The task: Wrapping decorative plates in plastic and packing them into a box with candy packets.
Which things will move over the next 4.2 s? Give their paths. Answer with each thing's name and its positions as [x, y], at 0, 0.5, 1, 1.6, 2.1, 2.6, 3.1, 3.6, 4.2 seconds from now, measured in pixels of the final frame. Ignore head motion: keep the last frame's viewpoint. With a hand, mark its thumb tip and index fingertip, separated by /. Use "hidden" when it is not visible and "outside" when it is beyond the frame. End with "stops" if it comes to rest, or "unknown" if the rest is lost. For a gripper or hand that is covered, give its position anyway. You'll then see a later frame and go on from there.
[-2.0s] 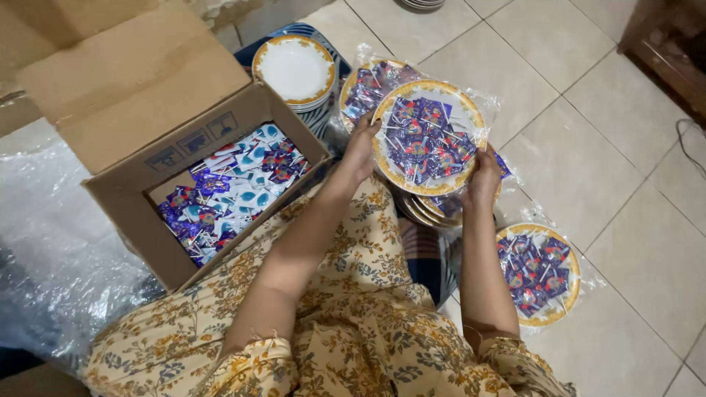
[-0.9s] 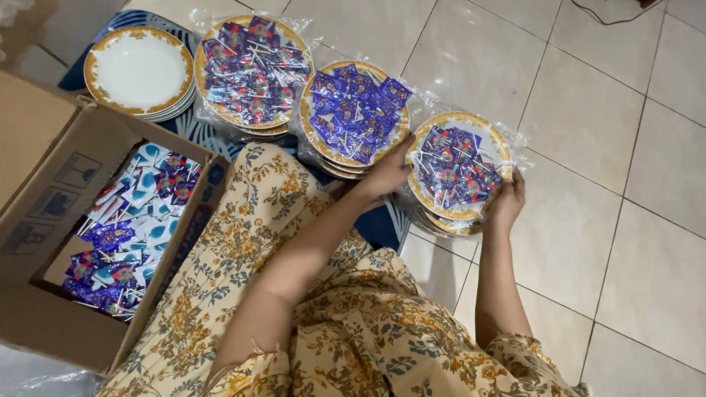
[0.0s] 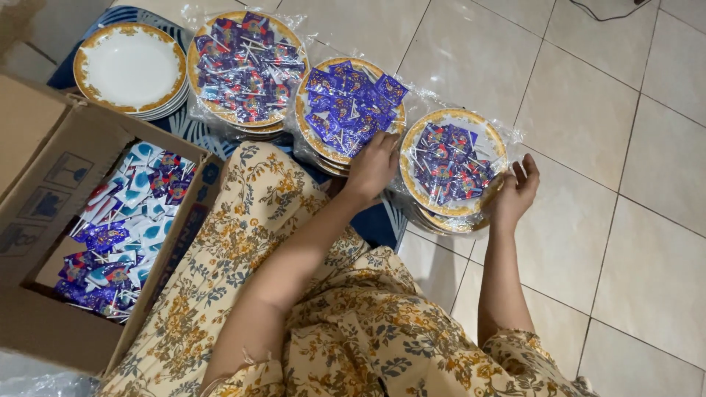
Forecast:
white plate with gold rim: [130, 67] [130, 67] [130, 67] [129, 89] [144, 81] [111, 57] outside outside outside
left hand: [395, 155]/[399, 141] [308, 104]/[300, 76] [139, 72]/[101, 57] [81, 86]/[55, 85] [101, 87]/[86, 91] [91, 82]/[83, 87] outside outside [44, 336]/[27, 342]
right hand: [507, 178]/[530, 156] [452, 120]/[461, 96] [220, 18]/outside [121, 45]/[117, 27] [151, 47]/[165, 46] [119, 15]/[129, 19] outside [7, 152]/outside [66, 185]/[60, 180]

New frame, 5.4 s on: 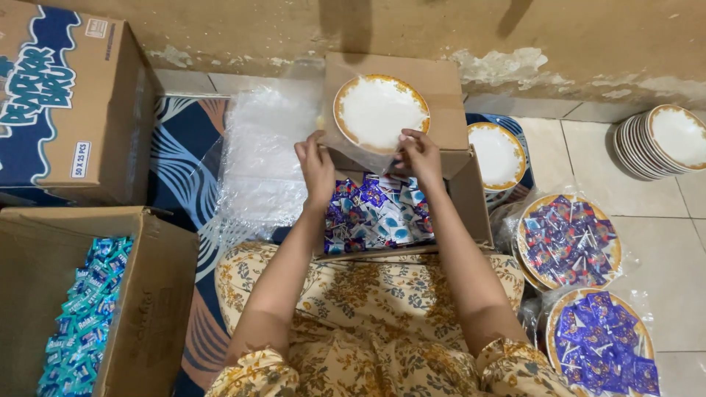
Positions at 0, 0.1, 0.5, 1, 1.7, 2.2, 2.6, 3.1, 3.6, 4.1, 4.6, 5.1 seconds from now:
white plate with gold rim: [382, 114] [382, 114] [382, 113] [425, 143] [426, 205] [414, 212] [411, 215] [410, 187] [407, 177] [400, 141] [409, 131] [418, 123]
clear plastic bag: [359, 138] [360, 138] [360, 149] [361, 110] [383, 86] [381, 106] [386, 106] [377, 98] [382, 107] [386, 112] [392, 114] [399, 123]
left hand: [322, 150]/[325, 134] [326, 146]/[319, 125] [346, 154]/[294, 143] [359, 142]/[348, 117] [369, 129]/[338, 94] [354, 127]/[355, 128] [361, 129]/[362, 132] [353, 145]/[352, 143] [368, 163]/[362, 155] [362, 149]/[356, 145] [360, 162]/[361, 155] [357, 168]/[358, 149]
right hand: [400, 136]/[403, 131] [401, 150]/[408, 136] [415, 133]/[416, 145] [453, 157]/[459, 147] [453, 192]/[455, 184] [438, 194]/[437, 183] [436, 196]/[434, 187] [445, 182]/[448, 174] [443, 179]/[448, 175] [419, 174]/[414, 176] [426, 159]/[412, 167] [391, 176]/[404, 156]

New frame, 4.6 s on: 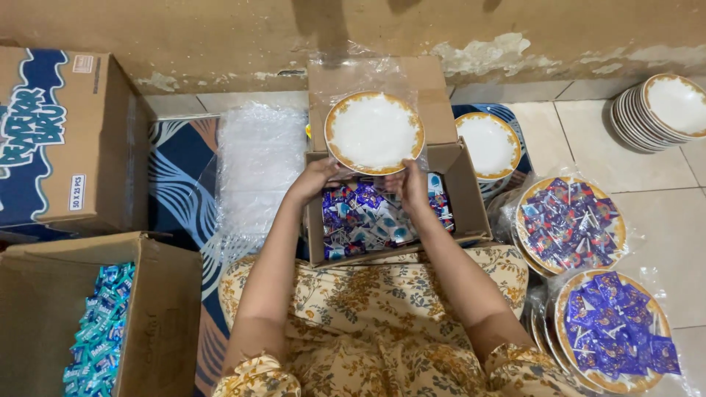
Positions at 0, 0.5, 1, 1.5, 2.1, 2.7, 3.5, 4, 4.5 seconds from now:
white plate with gold rim: [374, 132] [377, 122] [367, 115] [357, 105] [350, 88] [346, 106] stops
clear plastic bag: [371, 116] [378, 123] [381, 127] [378, 126] [376, 122] [369, 122] stops
left hand: [342, 167]/[344, 160] [339, 173]/[339, 154] [344, 177]/[344, 170] [338, 167]/[337, 169] [336, 170]/[331, 168] [327, 171]/[327, 165] [320, 154]/[334, 160] [324, 145]/[327, 151] [341, 170]/[328, 150]
right hand: [407, 157]/[395, 166] [374, 177]/[385, 156] [377, 147]/[396, 144] [380, 142]/[389, 135] [379, 129]/[372, 139] [428, 162]/[440, 161] [407, 161]/[411, 173] [419, 150]/[416, 147] [413, 162]/[416, 142]

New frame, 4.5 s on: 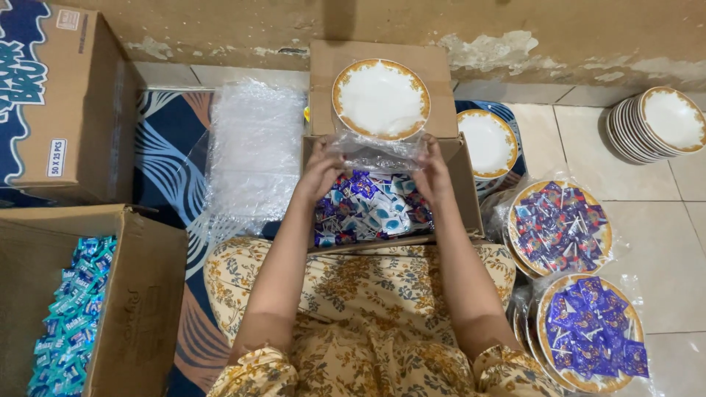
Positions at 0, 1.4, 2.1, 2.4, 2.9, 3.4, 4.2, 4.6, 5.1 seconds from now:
left hand: [347, 161]/[334, 139] [332, 153]/[338, 152] [367, 148]/[348, 136] [333, 152]/[333, 138] [335, 151]/[334, 134] [332, 153]/[338, 144] [345, 116]/[333, 118] [336, 141]/[346, 118] [323, 166]/[323, 141]
right hand: [420, 158]/[424, 137] [414, 144]/[411, 143] [405, 158]/[419, 142] [428, 149]/[437, 136] [426, 150]/[431, 145] [421, 139]/[414, 134] [437, 133]/[438, 130] [407, 141]/[406, 125] [404, 172]/[405, 151]

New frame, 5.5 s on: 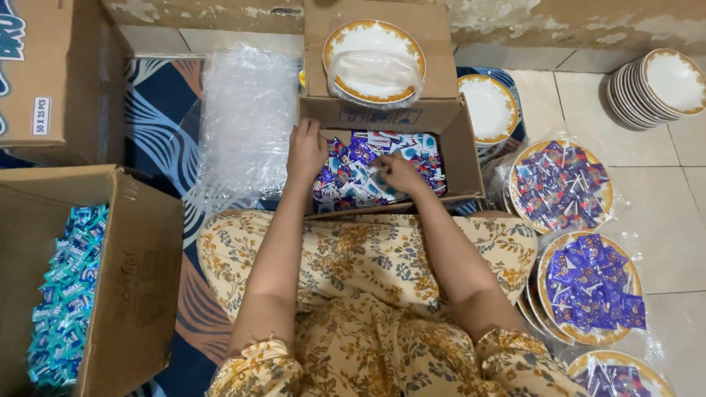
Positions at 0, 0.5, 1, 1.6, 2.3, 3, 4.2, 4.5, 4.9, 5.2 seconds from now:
purple lollipop packet: hidden hidden hidden hidden hidden [368, 96] [347, 59] stops
purple lollipop packet: hidden hidden hidden hidden hidden hidden [344, 142] [356, 88] [354, 68] [352, 52]
left hand: [318, 137]/[322, 128] [321, 137]/[324, 133] [321, 134]/[325, 131] [323, 138]/[325, 133] [329, 177]/[330, 168] [332, 159]/[332, 162] [328, 146]/[328, 138] [329, 180]/[333, 167] [326, 173]/[331, 166] [327, 173]/[329, 157]
right hand: [378, 174]/[374, 164] [381, 178]/[375, 172] [377, 178]/[370, 172] [374, 180]/[364, 173] [369, 177]/[360, 172] [385, 119]/[379, 110] [362, 144]/[356, 142] [384, 102]/[371, 91] [366, 94]/[362, 86] [361, 100]/[354, 90]

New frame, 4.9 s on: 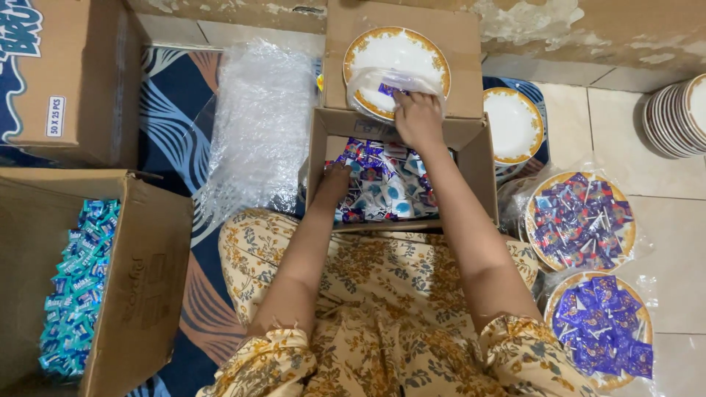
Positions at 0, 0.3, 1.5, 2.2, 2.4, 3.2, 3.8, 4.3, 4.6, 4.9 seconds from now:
purple lollipop packet: [390, 86] [389, 67] stops
purple lollipop packet: hidden hidden [399, 100] [393, 94] [396, 93] [382, 89] [376, 86] stops
left hand: [345, 179]/[350, 171] [346, 180]/[349, 164] [353, 180]/[354, 168] [349, 184]/[352, 172] [350, 183]/[353, 173] [354, 179]/[351, 166] [365, 168]/[370, 156] [370, 177]/[370, 175] [372, 163]/[365, 172] [366, 178]/[377, 148]
right hand: [397, 106]/[393, 96] [392, 116]/[385, 105] [413, 119]/[407, 112] [378, 118]/[377, 104] [389, 112]/[382, 106] [391, 109]/[387, 93] [402, 175]/[402, 158] [410, 168]/[406, 162] [402, 167]/[400, 170] [402, 172]/[403, 168]

